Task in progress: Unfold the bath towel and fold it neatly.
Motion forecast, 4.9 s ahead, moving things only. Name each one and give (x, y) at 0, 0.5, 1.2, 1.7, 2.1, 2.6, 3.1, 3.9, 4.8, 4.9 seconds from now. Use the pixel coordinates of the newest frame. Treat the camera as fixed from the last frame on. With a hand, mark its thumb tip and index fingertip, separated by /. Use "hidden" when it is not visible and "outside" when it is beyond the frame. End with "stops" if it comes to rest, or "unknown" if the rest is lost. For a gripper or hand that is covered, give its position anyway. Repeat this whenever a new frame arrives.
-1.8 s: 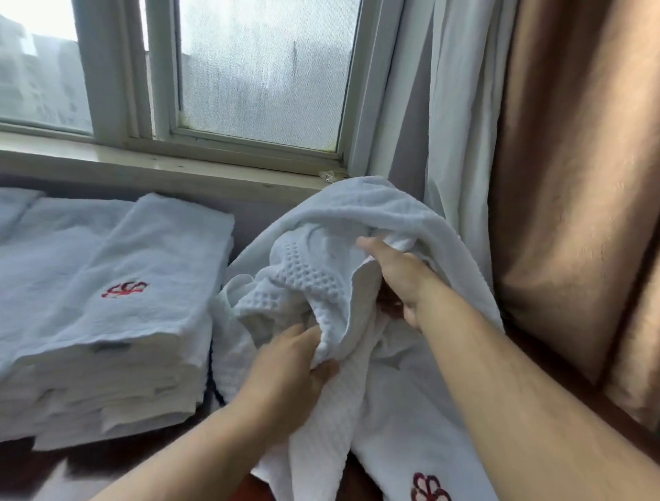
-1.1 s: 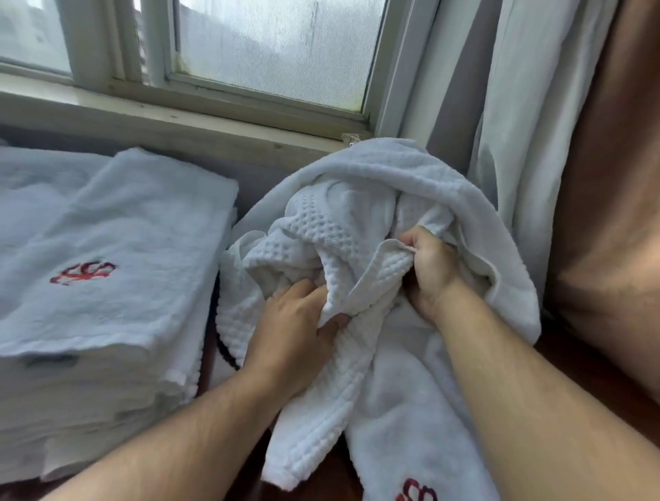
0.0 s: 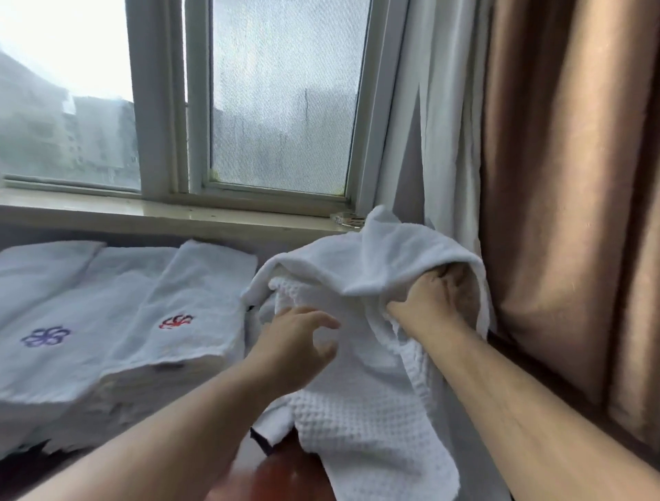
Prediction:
white waffle-textured bath towel: (361, 387) (343, 369) (361, 377) (348, 400) (338, 409) (357, 401) (337, 393) (337, 405) (337, 367) (338, 365)
plain white towel with small red logo: (382, 256) (382, 256) (364, 266) (360, 262) (326, 234) (350, 238) (340, 228) (374, 264) stops
left hand: (339, 338)/(341, 319) (344, 341)/(330, 273) (318, 310)/(322, 301) (279, 308)/(288, 316) (313, 330)/(311, 318) (319, 359)/(291, 316) (284, 313)/(275, 313) (326, 368)/(315, 353) (330, 330)/(318, 288) (326, 322)/(318, 284)

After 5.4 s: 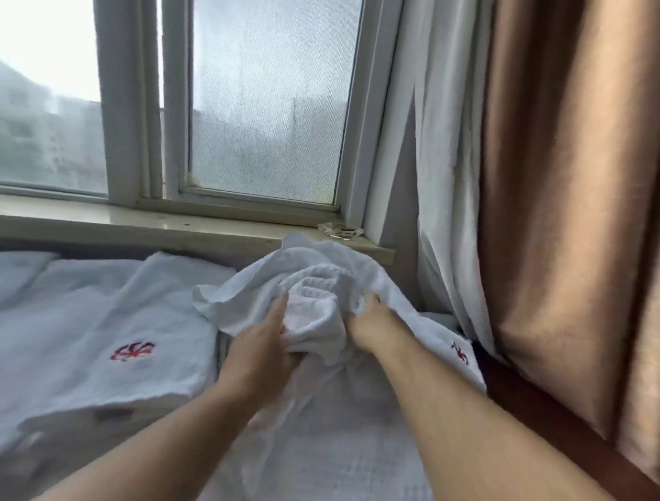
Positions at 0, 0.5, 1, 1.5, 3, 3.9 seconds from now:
white waffle-textured bath towel: (335, 393) (343, 417) outside hidden outside outside
left hand: (308, 347)/(295, 296) (317, 256)/(324, 282) (79, 326)/(98, 326) unknown
right hand: (352, 312)/(364, 303) (400, 224)/(402, 228) outside unknown

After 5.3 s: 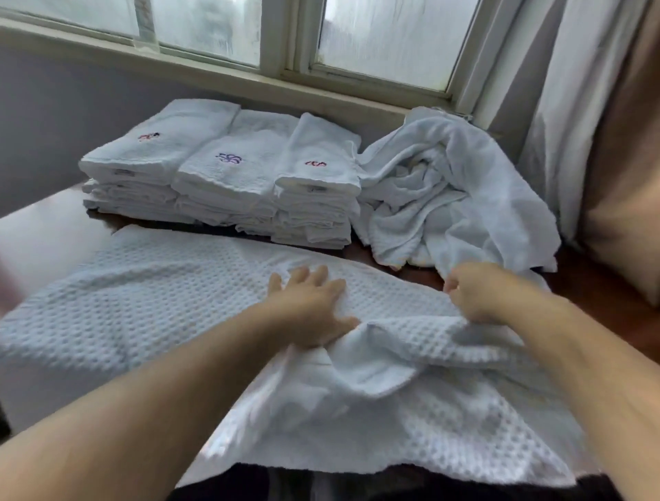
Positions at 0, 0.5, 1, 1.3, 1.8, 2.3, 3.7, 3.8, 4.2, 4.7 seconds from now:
white waffle-textured bath towel: (320, 362) (340, 370) (355, 378) (340, 364) (375, 352) (378, 353) (387, 352) (386, 355) (383, 360) (415, 387)
left hand: (359, 317)/(345, 280) (390, 312)/(343, 266) (389, 343)/(380, 290) (366, 288)/(342, 266) (421, 310)/(416, 265) (421, 310)/(421, 272) (417, 265)/(409, 265) (417, 274)/(407, 273) (417, 263)/(416, 268) (436, 280)/(450, 270)
right hand: (459, 294)/(451, 303) (449, 343)/(479, 333) (453, 274)/(468, 266) (438, 245)/(443, 257) (476, 250)/(476, 264) (545, 266)/(560, 283) (467, 241)/(477, 282) (461, 250)/(479, 278) (498, 260)/(495, 281) (532, 288)/(524, 297)

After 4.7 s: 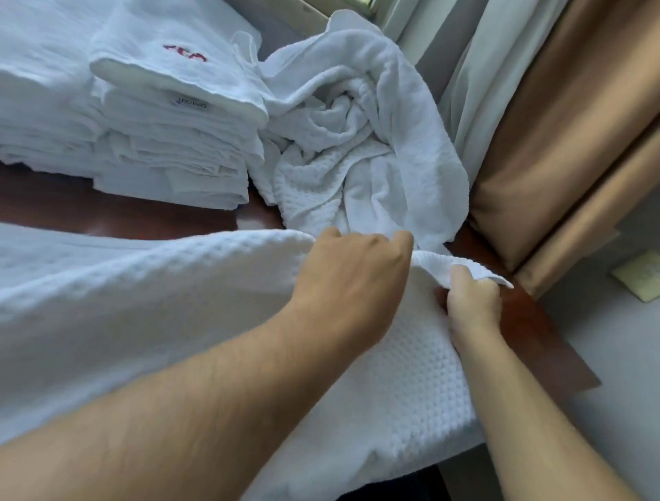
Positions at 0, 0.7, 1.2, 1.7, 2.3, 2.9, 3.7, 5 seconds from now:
white waffle-textured bath towel: (330, 393) (339, 413) (351, 441) (351, 458) (327, 396) (356, 448) (253, 448) (235, 385)
left hand: (370, 268)/(388, 255) (371, 305)/(377, 307) (422, 374)/(431, 375) (425, 366)/(428, 364) (410, 313)/(414, 312) (418, 385)/(423, 387) (231, 389)/(179, 280) (176, 299)/(197, 209)
right hand: (452, 269)/(439, 275) (468, 300)/(485, 347) (508, 313)/(495, 328) (492, 334)/(495, 375) (476, 288)/(464, 306) (521, 337)/(549, 301) (292, 294)/(280, 282) (232, 314)/(245, 280)

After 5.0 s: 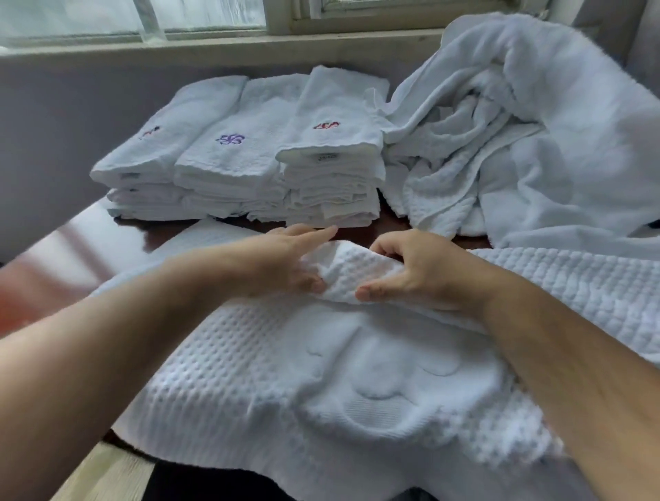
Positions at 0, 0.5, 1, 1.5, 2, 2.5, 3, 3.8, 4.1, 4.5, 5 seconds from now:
white waffle-textured bath towel: (366, 356) (343, 354) (333, 388) (306, 386) (281, 383) (260, 383) (297, 402) (275, 380) (300, 361) (307, 322) (332, 331)
left hand: (325, 290)/(337, 228) (224, 285)/(220, 277) (205, 333)/(208, 304) (160, 344)/(105, 328) (52, 320)/(75, 277) (50, 292)/(53, 287) (66, 271)/(57, 273) (195, 311)/(184, 272) (209, 289)/(200, 250) (217, 251)/(208, 220) (469, 337)/(467, 274)
right hand: (352, 296)/(366, 274) (343, 294)/(352, 280) (260, 316)/(276, 320) (202, 316)/(219, 303) (136, 319)/(156, 326) (139, 312)/(169, 332) (119, 433)/(94, 361) (240, 308)/(302, 287) (269, 292)/(320, 246) (277, 251)/(309, 230) (521, 328)/(517, 283)

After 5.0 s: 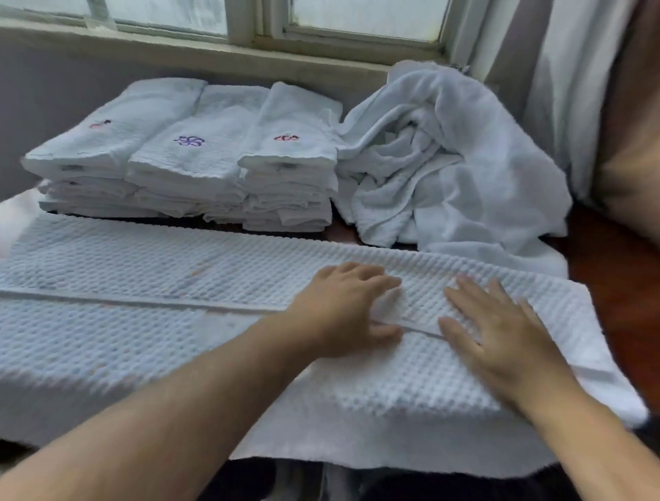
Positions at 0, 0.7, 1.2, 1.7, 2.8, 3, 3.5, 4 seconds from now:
white waffle-textured bath towel: (289, 325) (347, 360) (363, 373) (332, 352) (359, 324) (366, 328) (351, 336) (360, 330)
left hand: (405, 324)/(404, 273) (432, 308)/(422, 309) (455, 331)/(436, 332) (481, 375)/(477, 315) (483, 320)/(475, 274) (487, 326)/(482, 306) (472, 333)/(468, 294) (453, 296)/(456, 304)
right hand: (443, 315)/(442, 281) (579, 310)/(563, 288) (600, 320)/(596, 293) (575, 308)/(603, 295) (552, 268)/(554, 248) (587, 305)/(595, 283) (608, 325)/(609, 327) (586, 289)/(579, 313)

